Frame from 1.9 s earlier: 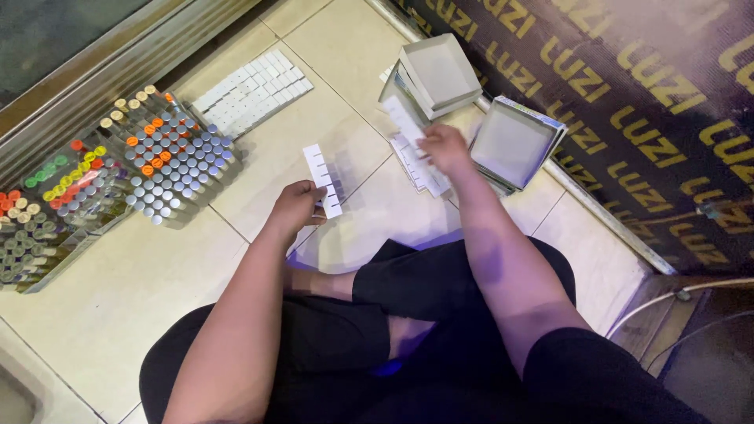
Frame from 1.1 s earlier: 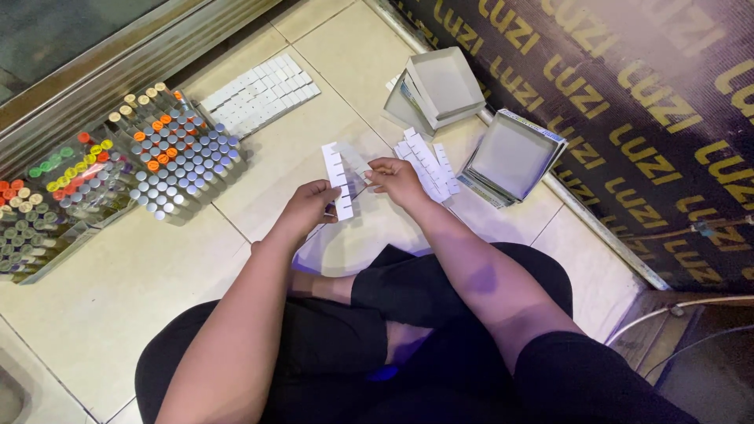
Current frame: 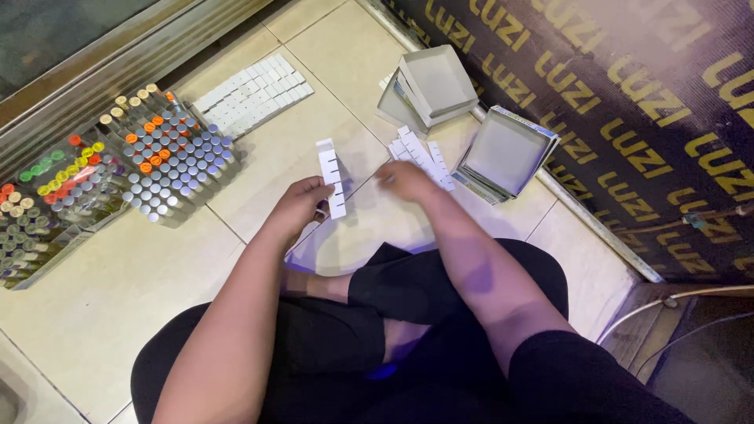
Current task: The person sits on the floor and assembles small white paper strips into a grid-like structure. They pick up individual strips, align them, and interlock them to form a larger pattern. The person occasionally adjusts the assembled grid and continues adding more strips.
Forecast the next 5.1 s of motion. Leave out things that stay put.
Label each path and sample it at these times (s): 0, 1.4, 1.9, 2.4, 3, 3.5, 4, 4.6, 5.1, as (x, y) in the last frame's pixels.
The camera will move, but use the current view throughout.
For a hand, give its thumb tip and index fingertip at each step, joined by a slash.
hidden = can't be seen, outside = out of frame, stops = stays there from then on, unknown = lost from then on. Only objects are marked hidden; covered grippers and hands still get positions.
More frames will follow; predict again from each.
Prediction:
white slotted paper strip: hidden (389, 143) (346, 162) (345, 169) (346, 180) (347, 183) hidden hidden hidden
right hand: (380, 185)/(377, 175) (399, 160)/(402, 151) (357, 181)/(354, 171) (356, 180)/(353, 171) (348, 185)/(345, 176) (355, 198)/(354, 188) (427, 166)/(434, 157) (426, 167)/(434, 160) (426, 169)/(432, 164)

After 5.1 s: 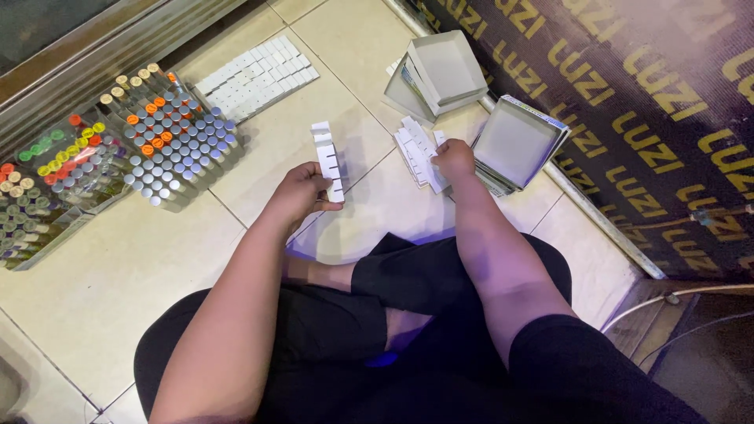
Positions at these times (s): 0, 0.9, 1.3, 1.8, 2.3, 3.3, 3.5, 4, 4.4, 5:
white slotted paper strip: (429, 151) (379, 134) (353, 155) (350, 166) (348, 176) hidden hidden hidden hidden hidden
white slotted paper strip: hidden hidden hidden hidden hidden hidden (429, 150) (415, 125) (357, 159) (351, 170)
left hand: (329, 180)/(335, 178) (330, 176)/(336, 176) (332, 175)/(337, 176) (333, 177)/(340, 178) (334, 181)/(339, 180) (331, 178)/(336, 178) (331, 178)/(335, 175) (331, 176)/(331, 161) stops
right hand: (433, 159)/(438, 154) (392, 152)/(394, 145) (368, 169)/(368, 160) (361, 176)/(360, 169) (354, 196)/(352, 189) (442, 160)/(443, 154) (441, 158)/(442, 155) (429, 145)/(431, 138) (372, 172)/(372, 165) (365, 181)/(365, 173)

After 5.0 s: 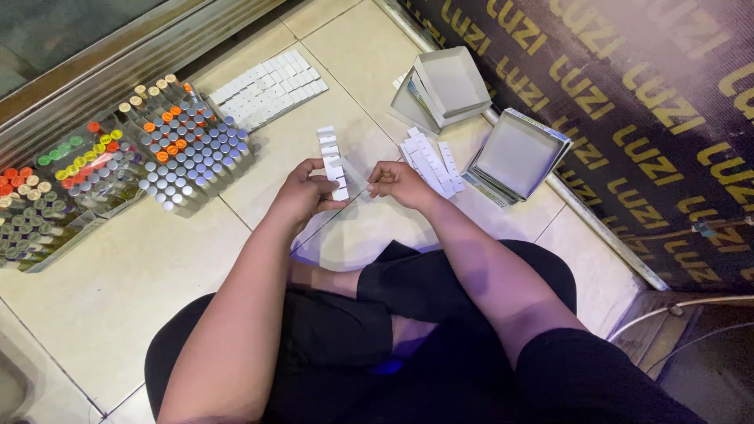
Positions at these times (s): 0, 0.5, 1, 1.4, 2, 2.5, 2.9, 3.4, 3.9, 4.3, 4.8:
white slotted paper strip assembly: (333, 164) (341, 167) (338, 167) (338, 167) (339, 165) (334, 161) (331, 158) (323, 150) stops
white slotted paper strip: hidden hidden hidden hidden (427, 150) (409, 135) (405, 139) (361, 153) (359, 160) (353, 166) (350, 170)
white slotted paper strip: hidden hidden hidden hidden (429, 152) (413, 132) (417, 132) (386, 138) (381, 151) (372, 159) (358, 166)
left hand: (337, 183)/(334, 166) (343, 186)/(339, 166) (342, 185)/(337, 165) (341, 188)/(337, 167) (339, 189)/(333, 167) (336, 185)/(329, 162) (335, 181)/(327, 159) (331, 174)/(320, 152) (327, 172)/(316, 150) (331, 172)/(319, 151) (335, 173)/(325, 149)
right hand: (369, 190)/(369, 182) (359, 201)/(358, 193) (428, 166)/(428, 166) (437, 173)/(444, 168) (436, 171)/(445, 165) (414, 152)/(418, 144) (413, 152)/(414, 144) (383, 163)/(384, 154) (374, 163)/(372, 156) (371, 171)/(370, 165) (352, 180)/(361, 183)

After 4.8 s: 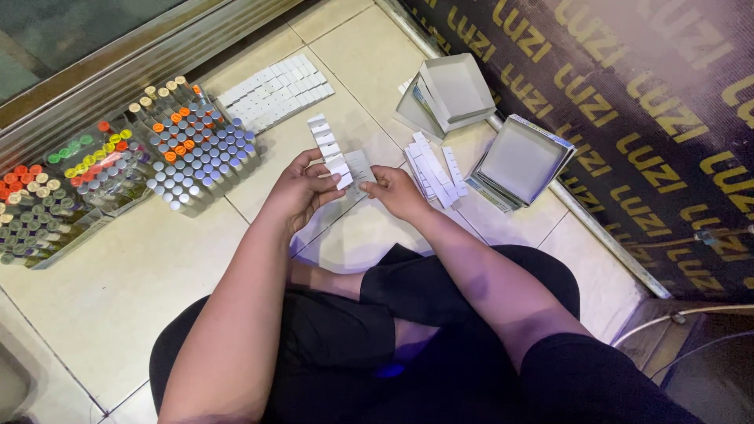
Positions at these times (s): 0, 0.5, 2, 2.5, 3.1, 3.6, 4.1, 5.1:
white slotted paper strip assembly: (330, 152) (326, 147) (339, 153) (363, 168) (367, 179) (367, 174) (364, 188) (350, 192)
white slotted paper strip: (362, 171) (363, 166) (357, 189) hidden hidden hidden hidden hidden
left hand: (339, 177)/(329, 154) (335, 174)/(323, 149) (347, 186)/(334, 151) (370, 205)/(360, 166) (372, 211)/(366, 179) (373, 209)/(366, 180) (365, 196)/(359, 184) (347, 183)/(346, 184)
right hand: (355, 184)/(365, 188) (368, 173)/(367, 178) (353, 198)/(363, 198) (393, 139)/(374, 129) (376, 155)/(369, 134) (379, 155)/(370, 136) (379, 157)/(361, 151) (355, 185)/(350, 163)

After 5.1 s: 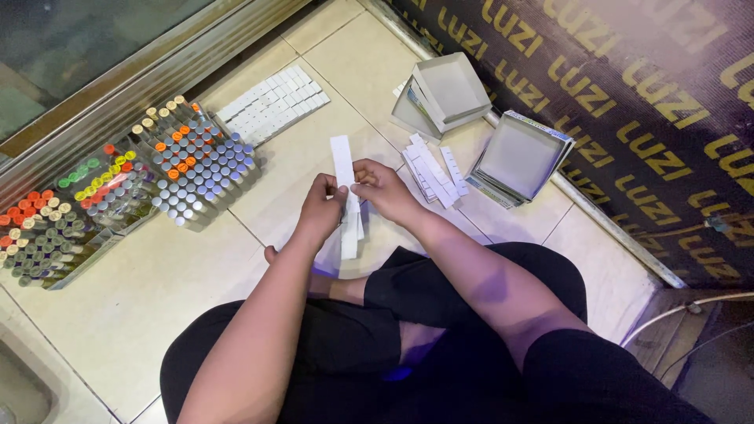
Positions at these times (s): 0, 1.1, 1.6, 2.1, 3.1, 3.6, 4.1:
white slotted paper strip assembly: (346, 197) (343, 193) (359, 204) (364, 204) (348, 203) (362, 212) (351, 212)
left hand: (343, 188)/(342, 190) (330, 163)/(355, 197) (351, 166)/(373, 205) (359, 176)/(367, 199) (347, 189)/(357, 204) (345, 219)/(345, 216) (348, 205)/(338, 204)
right hand: (351, 190)/(345, 169) (342, 188)/(346, 192) (368, 165)/(349, 164) (375, 167)/(349, 166) (349, 210)/(355, 205) (358, 211)/(367, 213) (350, 217)/(358, 213)

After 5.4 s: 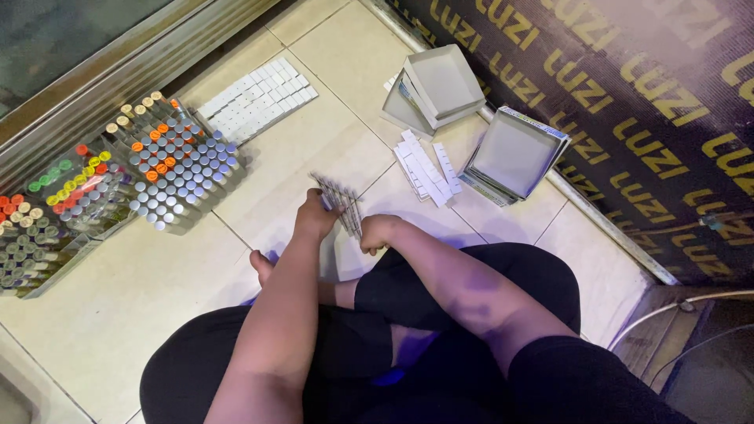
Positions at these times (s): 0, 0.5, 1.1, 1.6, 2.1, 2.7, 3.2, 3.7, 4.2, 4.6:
white slotted paper strip assembly: (343, 204) (343, 203) (343, 200) (343, 199) (343, 196) (340, 192) (341, 189) (338, 186) stops
left hand: (344, 207)/(321, 196) (340, 208)/(320, 193) (342, 208)/(321, 193) (340, 206)/(319, 192) (332, 208)/(321, 197) (325, 215)/(305, 184) (326, 214)/(308, 184) (329, 217)/(309, 178) (342, 217)/(336, 190) (339, 215)/(332, 194)
right hand: (364, 251)/(372, 253) (370, 244)/(376, 245) (372, 240)/(379, 240) (370, 239)/(379, 240) (371, 233)/(380, 237) (375, 229)/(379, 219) (382, 216)/(383, 211) (382, 205)/(384, 204) (388, 201)/(387, 201) (380, 201)/(379, 192)

